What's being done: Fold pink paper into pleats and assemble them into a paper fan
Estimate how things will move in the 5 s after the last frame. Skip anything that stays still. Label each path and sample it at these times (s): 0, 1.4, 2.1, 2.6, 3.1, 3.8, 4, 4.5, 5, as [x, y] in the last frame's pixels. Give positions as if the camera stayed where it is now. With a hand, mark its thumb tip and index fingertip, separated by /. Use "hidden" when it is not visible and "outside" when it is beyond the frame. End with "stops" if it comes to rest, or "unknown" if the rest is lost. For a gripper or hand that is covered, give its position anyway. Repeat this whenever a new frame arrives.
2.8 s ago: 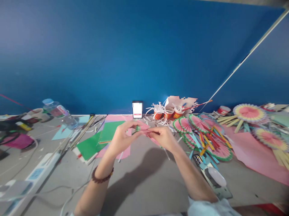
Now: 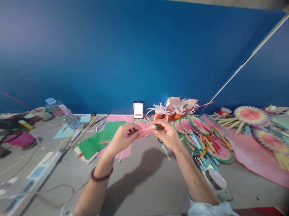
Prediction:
pink pleated paper with green edges: [145, 131] [144, 134] [143, 133] [141, 140] [141, 138] [135, 130] [134, 129] [144, 132] [149, 138]
left hand: [142, 131]/[142, 134] [141, 134]/[141, 139] [144, 130]/[146, 132] [144, 128]/[144, 131] [140, 124]/[139, 127] [129, 119]/[128, 120] [128, 119]/[127, 119] [141, 127]/[139, 126] [146, 132]/[148, 130]
right hand: [152, 130]/[150, 124] [153, 128]/[153, 127] [149, 131]/[149, 127] [147, 133]/[144, 127] [144, 134]/[143, 134] [140, 140]/[139, 141] [142, 139]/[141, 141] [148, 132]/[147, 123] [150, 131]/[149, 131]

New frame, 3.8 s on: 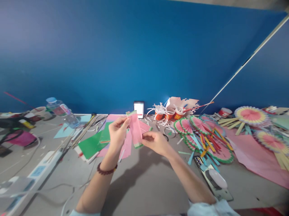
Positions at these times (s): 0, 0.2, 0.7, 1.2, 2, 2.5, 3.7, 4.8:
pink pleated paper with green edges: [136, 129] [135, 128] [144, 132] [150, 137] [141, 124] [142, 125] [151, 133] [151, 139]
left hand: [130, 119]/[129, 120] [129, 118]/[128, 119] [142, 126]/[140, 125] [147, 131]/[149, 129] [129, 119]/[126, 119] [130, 122]/[126, 121] [136, 136]/[142, 135] [149, 138]/[150, 140]
right hand: [140, 140]/[140, 140] [143, 138]/[141, 140] [149, 132]/[148, 122] [151, 130]/[150, 130] [151, 133]/[150, 125] [152, 128]/[150, 123] [171, 132]/[168, 134] [158, 135]/[152, 136]

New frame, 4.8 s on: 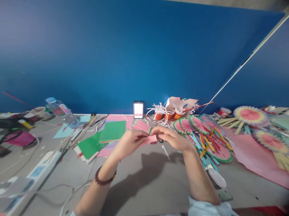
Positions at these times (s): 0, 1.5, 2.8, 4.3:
pink pleated paper with green edges: [151, 139] [151, 133] [150, 132] [148, 134]
left hand: [149, 138]/[150, 140] [150, 134]/[150, 136] [149, 134]/[150, 136] [146, 136]/[144, 139]
right hand: [158, 135]/[152, 136] [155, 132]/[152, 131] [153, 131]/[152, 130] [150, 133]/[150, 133]

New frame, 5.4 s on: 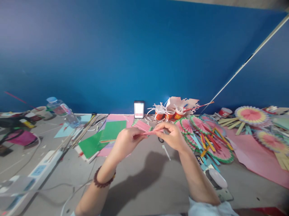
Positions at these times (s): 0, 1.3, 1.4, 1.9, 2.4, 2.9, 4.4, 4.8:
pink pleated paper with green edges: [149, 134] [149, 135] [148, 135] [148, 135] [148, 135] [146, 135] [152, 141] [146, 137]
left hand: [146, 136]/[144, 138] [146, 135]/[143, 138] [146, 135]/[143, 138] [145, 137]/[144, 138] [144, 135]/[144, 136] [145, 135]/[143, 135] [144, 124]/[144, 123] [140, 123]/[137, 120]
right hand: [154, 132]/[155, 132] [154, 131]/[152, 133] [152, 132]/[150, 133] [152, 134]/[151, 136] [152, 134]/[151, 134] [150, 133]/[151, 135] [146, 132]/[146, 140] [143, 137]/[142, 140]

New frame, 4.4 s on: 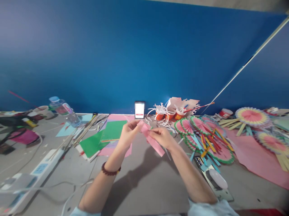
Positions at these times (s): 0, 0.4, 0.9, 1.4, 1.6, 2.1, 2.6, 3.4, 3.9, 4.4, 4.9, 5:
pink pleated paper with green edges: [153, 140] [147, 137] [141, 134] [139, 134] [139, 133] [136, 140] [137, 153] [148, 132] [149, 129] [148, 128] [148, 129] [149, 131]
left hand: [144, 123]/[144, 122] [141, 122]/[138, 120] [134, 118]/[131, 117] [132, 118]/[130, 119] [132, 117]/[130, 119] [134, 119]/[131, 115] [147, 128]/[147, 122] [150, 134]/[148, 136] [151, 128]/[149, 128] [148, 125]/[146, 125] [150, 127]/[149, 125] [150, 128]/[149, 126]
right hand: [146, 132]/[146, 139] [144, 137]/[142, 139] [144, 140]/[139, 138] [143, 143]/[137, 138] [143, 141]/[137, 137] [143, 141]/[136, 139] [147, 135]/[142, 135] [149, 131]/[150, 124] [151, 128]/[152, 124] [152, 127]/[153, 122] [153, 127]/[153, 126] [153, 127]/[154, 127]

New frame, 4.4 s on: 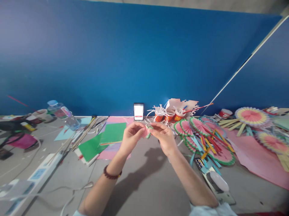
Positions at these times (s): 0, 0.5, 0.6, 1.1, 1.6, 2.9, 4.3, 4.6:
pink pleated paper with green edges: [146, 131] [146, 133] [146, 135] [144, 139] [144, 140] [146, 143] [150, 144] [148, 143]
left hand: [146, 128]/[144, 128] [148, 131]/[147, 129] [148, 132]/[147, 129] [151, 134]/[150, 130] [152, 135]/[151, 134] [155, 137]/[154, 136] [156, 137]/[156, 142] [155, 136]/[155, 141]
right hand: [150, 130]/[150, 126] [150, 131]/[151, 129] [150, 131]/[152, 130] [152, 131]/[154, 130] [151, 133]/[151, 128] [154, 129]/[155, 130] [155, 125]/[155, 130] [155, 126]/[154, 131]

